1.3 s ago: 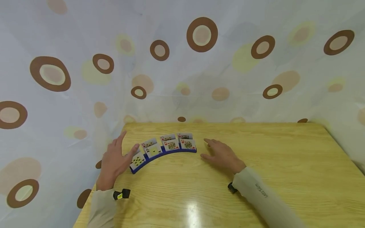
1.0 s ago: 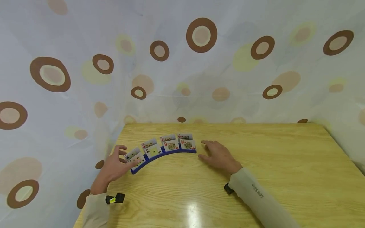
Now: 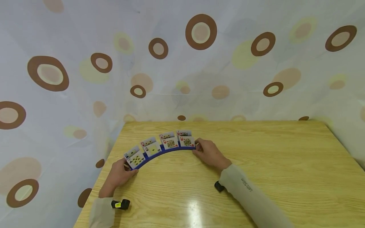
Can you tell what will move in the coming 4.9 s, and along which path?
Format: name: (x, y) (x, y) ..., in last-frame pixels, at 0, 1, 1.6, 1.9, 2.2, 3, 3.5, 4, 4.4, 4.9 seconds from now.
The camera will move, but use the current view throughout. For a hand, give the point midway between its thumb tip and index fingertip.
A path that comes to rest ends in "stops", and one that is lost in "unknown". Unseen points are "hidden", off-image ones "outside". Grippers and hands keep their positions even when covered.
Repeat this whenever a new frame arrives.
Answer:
blue curved card holder: (162, 151) (181, 149) (198, 146) (205, 146) stops
queen of hearts card: (188, 142) (188, 142) (188, 142) (188, 142) (188, 142) (188, 142) (188, 142) (188, 142) (235, 147) (237, 145)
left hand: (141, 164) (159, 157) (174, 152) (180, 150) stops
right hand: (197, 146) (216, 150) (234, 150) (240, 151) (243, 151) (244, 153) (243, 153) (244, 150) stops

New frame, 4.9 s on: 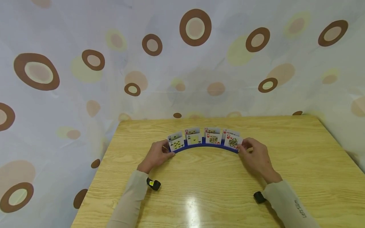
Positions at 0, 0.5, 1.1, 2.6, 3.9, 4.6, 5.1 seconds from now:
queen of hearts card: (233, 142) (236, 142) (237, 155) (236, 171) stops
right hand: (241, 145) (244, 144) (245, 156) (244, 168) (239, 163) (231, 145) (226, 136)

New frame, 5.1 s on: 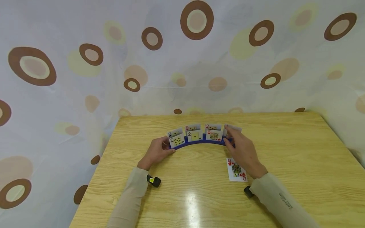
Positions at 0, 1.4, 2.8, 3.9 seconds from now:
king of hearts card: (214, 136) (216, 137) (255, 167) (255, 169)
right hand: (227, 133) (229, 135) (263, 154) (261, 156)

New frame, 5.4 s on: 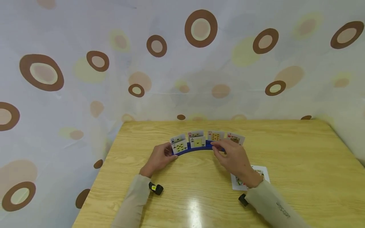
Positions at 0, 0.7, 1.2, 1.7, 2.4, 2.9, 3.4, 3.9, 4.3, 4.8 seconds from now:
ace of clubs card: (198, 142) (197, 142) (197, 146) (210, 148) (245, 167) (267, 172) (276, 177) (276, 178) (280, 180) (280, 181)
right hand: (215, 146) (204, 140) (206, 142) (218, 145) (253, 161) (274, 161) (279, 162) (277, 162) (278, 166) (275, 162)

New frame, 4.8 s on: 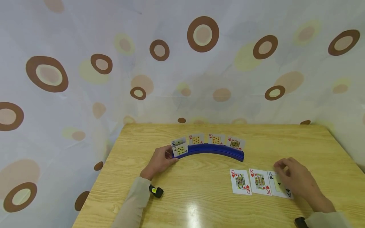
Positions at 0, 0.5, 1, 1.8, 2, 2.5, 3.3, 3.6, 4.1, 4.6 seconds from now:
seven of clubs card: (180, 150) (180, 150) (180, 150) (180, 150) (180, 150) (180, 150) (180, 154) (184, 154) (197, 158) (225, 166)
right hand: (274, 165) (249, 157) (220, 152) (199, 148) (196, 146) (195, 148) (192, 150) (194, 149) (204, 150) (232, 153)

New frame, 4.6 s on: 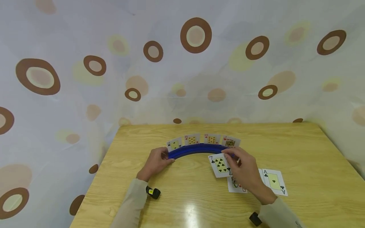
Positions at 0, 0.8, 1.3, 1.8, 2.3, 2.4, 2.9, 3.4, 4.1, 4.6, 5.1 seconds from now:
seven of clubs card: (220, 165) (274, 171) (293, 176) (295, 183) stops
jack of hearts card: (230, 142) (230, 142) (230, 142) (230, 142) (230, 142) (230, 142) (230, 142) (230, 142) (233, 145) (235, 163) (237, 182)
right hand: (227, 152) (281, 156) (298, 161) (301, 169) (300, 171) (298, 169) (266, 155) (241, 143) (242, 142) unknown

